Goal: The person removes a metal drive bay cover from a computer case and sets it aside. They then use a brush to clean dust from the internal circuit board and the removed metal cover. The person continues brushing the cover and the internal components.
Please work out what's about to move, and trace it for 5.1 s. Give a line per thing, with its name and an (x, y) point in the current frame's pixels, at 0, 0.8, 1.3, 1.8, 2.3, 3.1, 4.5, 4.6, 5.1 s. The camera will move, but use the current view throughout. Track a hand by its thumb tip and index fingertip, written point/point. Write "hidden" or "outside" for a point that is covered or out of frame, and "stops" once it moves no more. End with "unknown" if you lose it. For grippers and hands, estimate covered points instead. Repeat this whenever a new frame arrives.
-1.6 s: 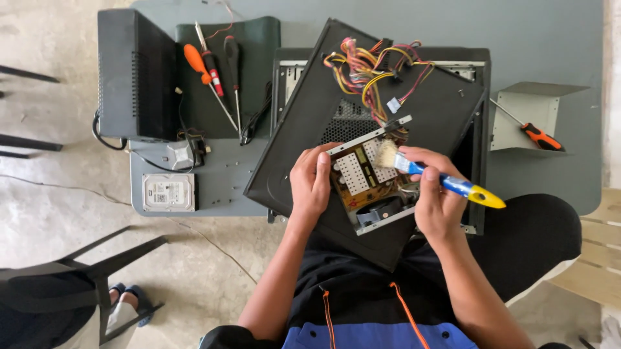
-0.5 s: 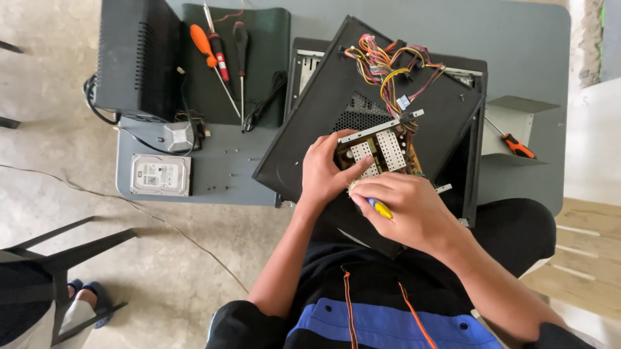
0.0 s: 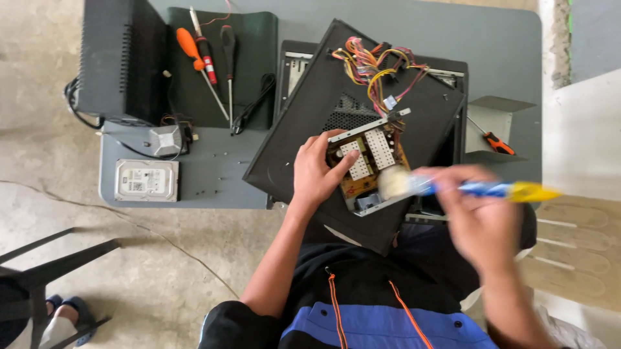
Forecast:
paintbrush with blue and yellow handle: (466, 188) (472, 249) (450, 234) (431, 233) (442, 230) (440, 236) (420, 160) (437, 153) (498, 166)
left hand: (356, 152)/(344, 132) (357, 152)/(343, 134) (360, 150)/(345, 132) (357, 148)/(342, 130) (352, 145)/(337, 129) (351, 146)/(337, 130) (350, 144)/(341, 123) (341, 139)/(341, 125) (363, 150)/(346, 125)
right hand: (439, 181)/(428, 179) (457, 241)/(453, 226) (436, 230)/(426, 220) (424, 230)/(411, 223) (434, 221)/(422, 220) (433, 230)/(417, 228) (414, 153)/(402, 151) (426, 144)/(417, 145) (490, 160)/(490, 163)

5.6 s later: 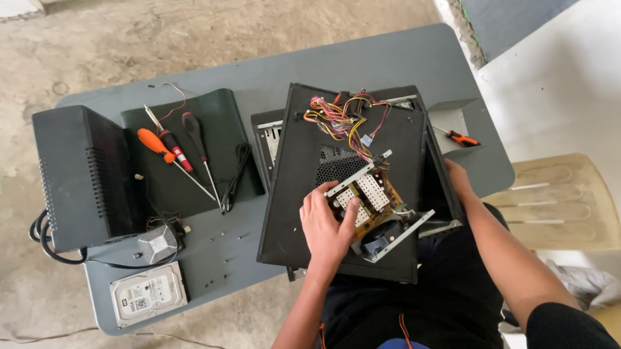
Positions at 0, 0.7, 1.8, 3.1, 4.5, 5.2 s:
grey U-shaped metal cover: (450, 126) (450, 126) (450, 126) (450, 126) (450, 126) (488, 144)
screwdriver with orange and black handle: (456, 137) (456, 137) (456, 137) (468, 131) hidden (457, 150)
open power supply circuit board with wires: (374, 206) (386, 203) (380, 210) (377, 202) (375, 200) (379, 204)
right hand: (439, 165)/(436, 159) (450, 152)/(455, 141) (442, 170)/(456, 149) (447, 133)/(449, 119) (409, 124)/(405, 119) (517, 139)/(523, 132)

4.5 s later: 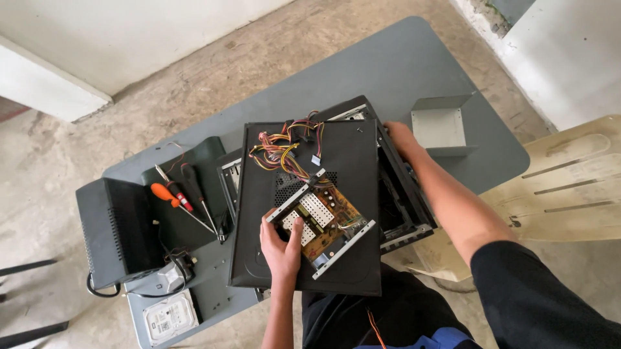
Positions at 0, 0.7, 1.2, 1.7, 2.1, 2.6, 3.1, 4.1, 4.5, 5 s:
paintbrush with blue and yellow handle: (415, 176) (415, 176) (415, 176) (415, 176) (416, 182) (509, 151) (498, 130) (448, 213) (464, 284) (455, 233)
grey U-shaped metal cover: (440, 127) (471, 136) (405, 188) (354, 236) (338, 243) (351, 222) (356, 245) (350, 222) (312, 228) (304, 228)
open power supply circuit board with wires: (318, 221) (317, 230) (258, 268) stops
left hand: (300, 221)/(279, 211) (298, 221)/(281, 213) (316, 223)/(302, 185) (288, 218)/(320, 204) (268, 224)/(316, 208) (294, 225)/(322, 211) (299, 239)/(324, 229) (248, 244)/(295, 230) (216, 243)/(262, 261) (202, 248)/(251, 267)
right hand: (382, 132)/(380, 127) (482, 129)/(490, 119) (494, 144)/(473, 138) (419, 158)/(429, 157) (421, 186)/(429, 193) (472, 180)/(465, 168) (446, 164)/(445, 153) (418, 192)/(406, 175) (429, 280)/(411, 251) (411, 227)/(399, 205)

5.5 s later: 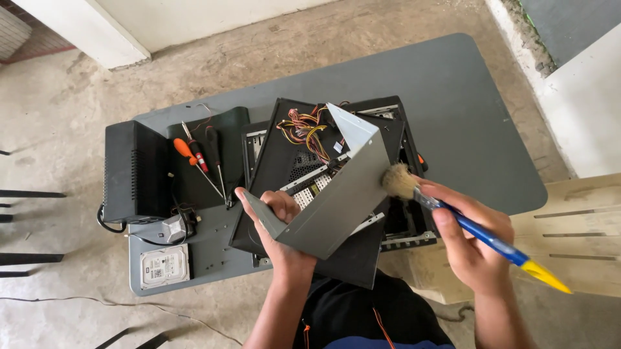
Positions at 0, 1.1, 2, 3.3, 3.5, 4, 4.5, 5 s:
paintbrush with blue and yellow handle: (473, 228) (474, 227) (473, 219) (372, 228) (381, 205) (362, 252) (367, 261) (367, 252)
grey U-shaped metal cover: (332, 194) (347, 199) (340, 199) (336, 159) (338, 166) (344, 161) (352, 185) (336, 174)
left hand: (239, 193)/(279, 221) (258, 185)/(288, 217) (319, 278)/(304, 255) (342, 214)/(293, 175) (345, 222)/(295, 174) (327, 216)/(292, 171) (292, 181)/(299, 150) (273, 177)/(280, 140)
right hand: (433, 221)/(422, 197) (447, 220)/(438, 198) (476, 224)/(468, 199) (348, 208)/(338, 186) (363, 194)/(358, 167) (342, 237)/(326, 209) (352, 244)/(322, 216) (334, 241)/(319, 218)

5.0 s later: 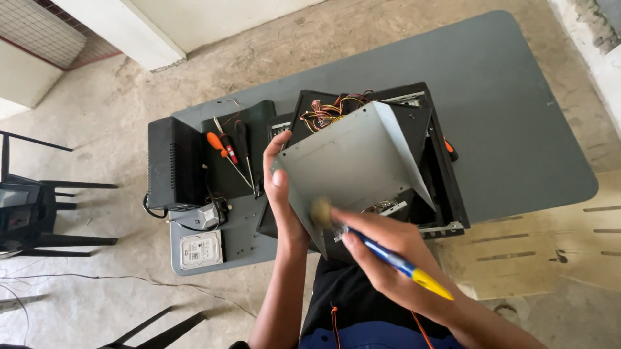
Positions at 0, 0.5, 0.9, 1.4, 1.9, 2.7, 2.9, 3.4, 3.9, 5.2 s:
paintbrush with blue and yellow handle: (378, 250) (376, 246) (371, 250) (369, 219) (358, 263) (374, 257) (358, 232) (358, 238) (351, 226) (364, 284)
grey U-shaped metal cover: (347, 170) (346, 169) (345, 169) (367, 165) (346, 165) (338, 165) (371, 181) (382, 184) (372, 182) (325, 177)
left hand: (282, 173)/(293, 136) (289, 175)/(288, 130) (289, 173)/(284, 133) (314, 183)/(296, 121) (303, 171)/(289, 125) (267, 166)/(282, 119) (289, 169)/(309, 124) (295, 165)/(323, 121) (291, 162)/(317, 116) (249, 167)/(282, 126)
right hand: (345, 238)/(331, 214) (343, 234)/(328, 215) (341, 240)/(328, 221) (338, 201)/(326, 178) (347, 245)/(318, 220) (338, 248)/(318, 223) (328, 225)/(312, 204) (328, 227)/(314, 205) (324, 217)/(314, 193) (331, 265)/(315, 246)

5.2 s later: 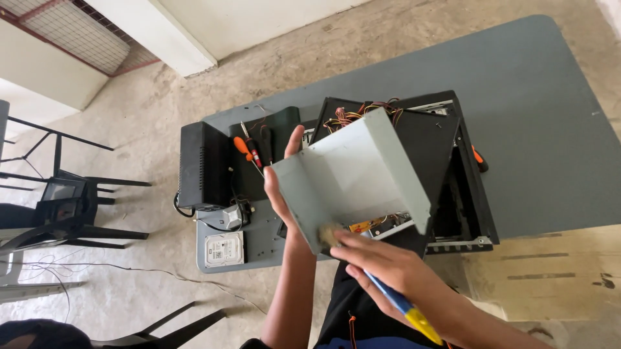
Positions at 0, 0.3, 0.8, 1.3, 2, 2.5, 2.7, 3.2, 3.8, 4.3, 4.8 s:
paintbrush with blue and yellow handle: (380, 285) (370, 256) (378, 281) (393, 276) (395, 239) (408, 215) (403, 231) (401, 254) (402, 240) (416, 215) (406, 243)
grey U-shaped metal cover: (344, 176) (368, 185) (349, 179) (337, 168) (361, 169) (402, 184) (399, 189) (376, 184) (360, 166) (361, 167) (375, 165)
left hand: (270, 165)/(304, 126) (289, 173)/(322, 131) (273, 165)/(315, 129) (270, 169)/(286, 130) (319, 194)/(311, 155) (372, 209)/(353, 157) (359, 213)/(327, 149) (324, 200)/(313, 144) (321, 190)/(302, 149) (350, 202)/(320, 184) (378, 218)/(326, 167)
right hand: (347, 265)/(332, 244) (344, 236)/(332, 216) (345, 266)/(328, 254) (360, 257)/(343, 240) (369, 234)/(353, 218) (371, 206)/(359, 193) (371, 222)/(356, 208) (366, 245)/(350, 234) (370, 232)/(355, 221) (395, 198)/(390, 185) (370, 213)/(363, 200)

